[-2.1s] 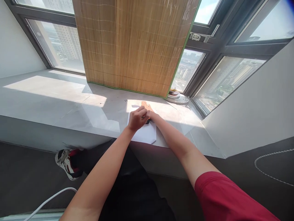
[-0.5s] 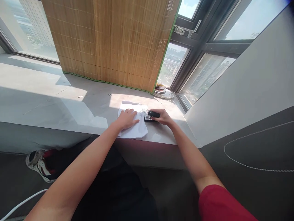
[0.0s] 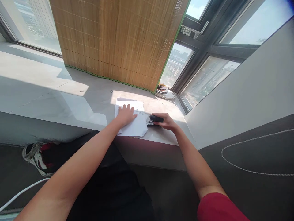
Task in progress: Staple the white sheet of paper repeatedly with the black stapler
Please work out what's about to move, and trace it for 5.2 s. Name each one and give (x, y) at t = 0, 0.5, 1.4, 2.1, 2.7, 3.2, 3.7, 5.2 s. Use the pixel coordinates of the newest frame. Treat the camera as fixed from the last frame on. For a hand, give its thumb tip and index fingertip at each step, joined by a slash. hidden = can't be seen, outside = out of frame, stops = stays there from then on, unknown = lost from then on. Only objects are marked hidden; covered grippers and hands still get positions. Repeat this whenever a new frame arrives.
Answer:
black stapler: (155, 120) (150, 113) (147, 112) (145, 113) (157, 110) (135, 112) stops
left hand: (136, 114)/(134, 110) (139, 123)/(143, 119) (139, 124)/(145, 119) (139, 124)/(144, 118) (138, 124)/(142, 118) (119, 111)/(126, 108) (120, 102)/(125, 102) (117, 101)/(121, 104)
right hand: (153, 123)/(150, 116) (148, 114)/(146, 106) (148, 113)/(144, 107) (148, 114)/(142, 112) (157, 112)/(158, 105) (134, 114)/(132, 106) (149, 106)/(145, 108) (144, 115)/(153, 113)

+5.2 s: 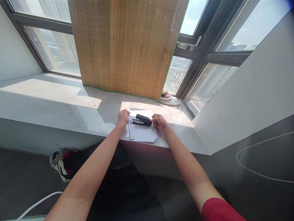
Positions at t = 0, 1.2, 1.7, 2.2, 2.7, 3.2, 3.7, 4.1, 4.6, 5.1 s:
black stapler: (142, 120) (137, 118) (144, 115) (142, 122) (142, 122) (143, 122) (143, 122) (143, 122) (142, 122) (140, 121)
left hand: (126, 111)/(129, 113) (126, 110)/(133, 109) (128, 113)/(129, 109) (136, 108)/(134, 106) (146, 117)/(143, 112) (125, 103)/(126, 105) unknown
right hand: (151, 121)/(159, 119) (142, 122)/(136, 121) (146, 117)/(144, 114) (142, 119)/(143, 115) (143, 119)/(142, 118) (158, 108)/(157, 108) (161, 111)/(159, 111) (165, 112)/(163, 112) (143, 119)/(142, 117) (142, 121)/(142, 120)

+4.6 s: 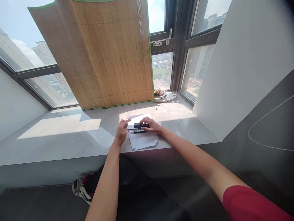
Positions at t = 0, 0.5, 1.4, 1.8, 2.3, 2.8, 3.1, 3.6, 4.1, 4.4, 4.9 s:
black stapler: (142, 128) (140, 127) (147, 123) (146, 127) (146, 125) (154, 117) (149, 120) (148, 117) (147, 119) (147, 120) (155, 115)
white sheets of paper: (143, 133) (143, 133) (143, 133) (143, 133) (143, 133) (137, 129) (137, 130) (140, 131) stops
left hand: (128, 123)/(132, 121) (132, 129)/(133, 127) (136, 130)/(137, 129) (142, 132)/(139, 124) (140, 130)/(138, 124) (135, 131)/(132, 125) (140, 132)/(137, 126) (145, 136)/(146, 128) stops
right hand: (141, 125)/(140, 123) (140, 127)/(140, 126) (146, 119)/(146, 120) (145, 124)/(143, 124) (145, 123)/(144, 122) (152, 116)/(152, 117) (147, 119)/(145, 119) (147, 118)/(142, 116) (147, 119)/(142, 117) (147, 121)/(142, 121) (156, 118)/(152, 111)

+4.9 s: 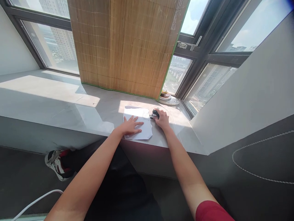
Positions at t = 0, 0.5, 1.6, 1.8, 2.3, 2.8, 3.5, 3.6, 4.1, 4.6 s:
black stapler: (155, 115) (139, 113) (160, 119) (150, 117) (124, 114) (133, 116) (148, 119) stops
white sheets of paper: (138, 124) (138, 124) (157, 126) (148, 124) (118, 121) (128, 123) (145, 126) stops
left hand: (142, 130)/(143, 123) (130, 112)/(131, 118) (131, 114)/(127, 120) (140, 118)/(133, 125) (149, 124)/(143, 130) (137, 114)/(133, 121) (136, 120)/(136, 118) (137, 125)/(137, 119) (139, 125)/(136, 120) (133, 121)/(135, 121)
right hand: (156, 117)/(154, 110) (140, 115)/(141, 112) (154, 111)/(154, 110) (146, 110)/(145, 109) (121, 106)/(121, 101) unknown

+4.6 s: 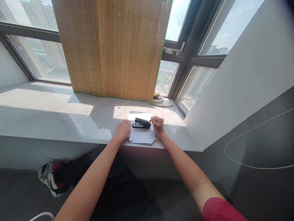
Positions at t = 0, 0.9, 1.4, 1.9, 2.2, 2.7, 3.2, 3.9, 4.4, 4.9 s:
left hand: (129, 126)/(131, 125) (120, 118)/(125, 116) (122, 116)/(126, 117) (125, 117)/(128, 116) (125, 116)/(127, 114) (138, 117)/(134, 115) (128, 114)/(128, 118) (119, 112)/(121, 111) (121, 113)/(124, 112) (125, 114)/(129, 114)
right hand: (152, 117)/(150, 124) (148, 118)/(150, 123) (143, 123)/(141, 120) (139, 127)/(135, 127) (143, 120)/(146, 120) (135, 122)/(132, 121) (156, 112)/(156, 113) (156, 120)/(155, 118) (153, 120)/(151, 121) (140, 126)/(139, 120)

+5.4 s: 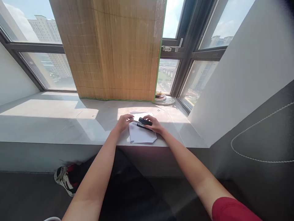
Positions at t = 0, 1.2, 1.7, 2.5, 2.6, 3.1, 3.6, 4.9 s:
black stapler: (145, 123) (146, 122) (163, 121) (157, 121) (156, 120) (156, 120) (155, 121) (161, 118)
left hand: (133, 120)/(135, 118) (142, 126)/(142, 115) (142, 125)/(143, 122) (151, 132)/(154, 127) stops
right hand: (145, 126)/(143, 120) (145, 123)/(144, 119) (161, 121)/(160, 118) (157, 120)/(152, 117) (157, 120)/(152, 116) (158, 120)/(152, 117) (158, 121)/(152, 118) (163, 119)/(159, 114)

